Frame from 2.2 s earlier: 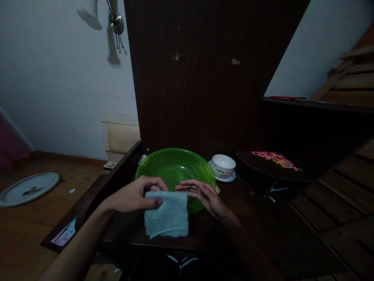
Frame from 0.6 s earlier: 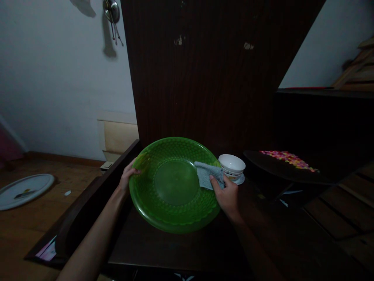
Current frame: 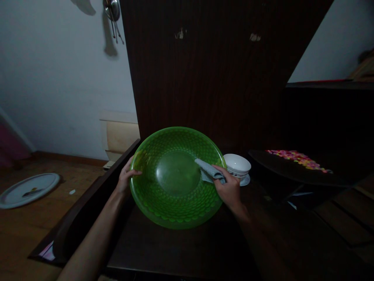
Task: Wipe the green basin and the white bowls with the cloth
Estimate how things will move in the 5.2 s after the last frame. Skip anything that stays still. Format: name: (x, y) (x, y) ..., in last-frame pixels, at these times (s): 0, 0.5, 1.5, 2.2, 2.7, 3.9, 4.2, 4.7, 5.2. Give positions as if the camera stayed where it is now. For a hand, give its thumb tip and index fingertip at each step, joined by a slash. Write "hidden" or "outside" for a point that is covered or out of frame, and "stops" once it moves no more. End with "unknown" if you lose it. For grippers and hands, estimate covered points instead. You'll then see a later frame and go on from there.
green plastic basin: (178, 177) (176, 178) (173, 179) (171, 179) (170, 177) (168, 177) (171, 178) stops
light blue cloth: (209, 172) (204, 176) (198, 177) (193, 171) (193, 148) (186, 157) (181, 157) (167, 159) (163, 167)
left hand: (143, 171)/(143, 154) (144, 173)/(143, 152) (141, 178)/(146, 163) (140, 177)/(145, 164) (140, 177)/(145, 165) (141, 178)/(145, 162) (141, 179)/(143, 168) (139, 180)/(144, 170) (140, 180)/(146, 166)
right hand: (215, 175)/(210, 167) (207, 172)/(203, 172) (202, 170)/(203, 180) (197, 162)/(195, 168) (190, 152)/(187, 154) (173, 162)/(183, 152) (166, 164)/(177, 151) (152, 170)/(161, 154) (150, 180)/(154, 165)

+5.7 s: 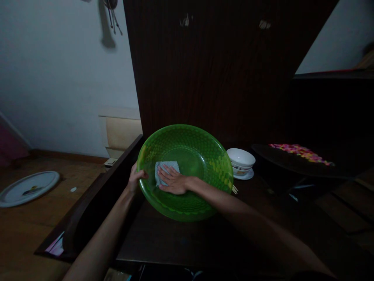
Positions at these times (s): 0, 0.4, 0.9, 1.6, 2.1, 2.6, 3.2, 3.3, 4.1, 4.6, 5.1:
light blue cloth: (167, 174) (173, 184) (188, 188) (195, 171) (189, 155) (171, 159) (170, 171) (173, 165) (174, 153) (174, 180) (195, 161)
left hand: (146, 173)/(149, 163) (151, 167)/(152, 157) (147, 172)/(149, 162) (146, 173)/(149, 164) stops
right hand: (157, 188)/(157, 173) (165, 194)/(162, 184) (180, 201)/(178, 187) (184, 183)/(189, 167) (175, 163)/(182, 151) (159, 175)/(162, 157) (166, 185)/(161, 170) (168, 178)/(165, 164) (164, 166)/(167, 150) (167, 199)/(163, 181) (186, 172)/(187, 157)

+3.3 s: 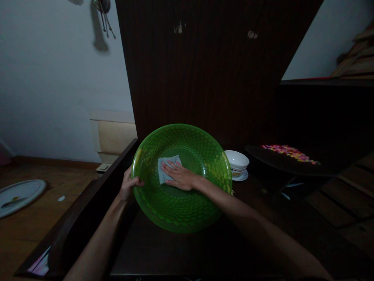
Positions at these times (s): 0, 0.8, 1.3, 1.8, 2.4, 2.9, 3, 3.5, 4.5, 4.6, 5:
light blue cloth: (169, 169) (170, 157) (170, 185) (191, 164) (174, 155) (172, 190) (176, 192) (187, 189) (165, 164) (164, 168) (178, 189)
right hand: (165, 183)/(161, 168) (160, 171)/(162, 154) (164, 205)/(159, 187) (183, 176)/(183, 160) (163, 166)/(165, 150) (167, 209)/(161, 192) (170, 212)/(164, 195) (181, 204)/(179, 185) (163, 172)/(155, 164) (162, 177)/(154, 169) (178, 193)/(171, 193)

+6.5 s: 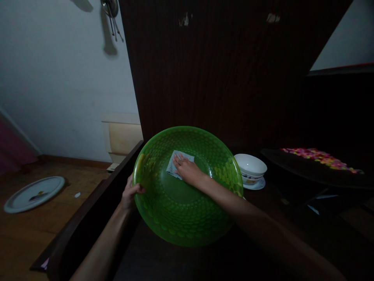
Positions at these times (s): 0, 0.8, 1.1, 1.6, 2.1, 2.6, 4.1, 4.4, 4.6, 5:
light blue cloth: (179, 165) (187, 195) (200, 187) (204, 169) (191, 195) (167, 175) (172, 180) (180, 165) (195, 164) (197, 196)
left hand: (143, 188)/(146, 172) (143, 189)/(147, 171) (142, 189)/(145, 173) (142, 190)/(146, 173) (143, 189)/(147, 173) (142, 189)/(144, 174) (144, 190)/(148, 178) stops
right hand: (176, 172)/(173, 160) (187, 200)/(178, 197) (200, 190)/(191, 188) (202, 173)/(196, 168) (185, 200)/(184, 201) (165, 182)/(159, 172) (173, 188)/(162, 179) (176, 174)/(173, 159) (193, 173)/(188, 160) (194, 199)/(190, 199)

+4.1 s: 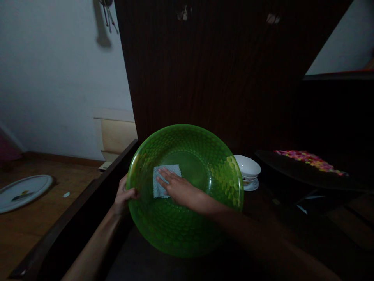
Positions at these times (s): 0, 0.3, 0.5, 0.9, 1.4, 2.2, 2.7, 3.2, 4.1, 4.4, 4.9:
light blue cloth: (167, 181) (175, 165) (191, 165) (192, 197) (163, 182) (197, 177) (176, 195) (172, 164) (187, 199) (176, 195) (190, 185)
right hand: (168, 189)/(157, 179) (171, 175)/(168, 159) (188, 173)/(184, 161) (189, 201)/(185, 200) (159, 195)/(154, 180) (195, 188)/(189, 174) (185, 208)/(166, 197) (173, 174)/(164, 162) (186, 202)/(184, 204) (178, 201)/(169, 193) (183, 191)/(182, 183)

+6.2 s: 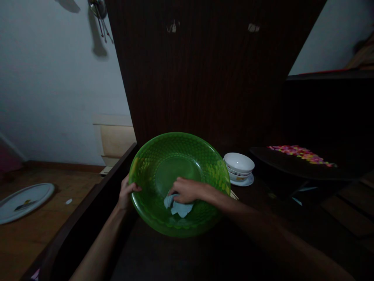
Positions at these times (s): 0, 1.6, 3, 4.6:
green plastic basin: (180, 184) (182, 194) (181, 192) (179, 192)
light blue cloth: (179, 205) (175, 215) hidden (204, 200)
left hand: (138, 187)/(140, 178) (139, 183)/(144, 173) (138, 185)/(145, 170) (170, 239)/(155, 219)
right hand: (175, 196)/(170, 198) (188, 226)/(172, 229) unknown

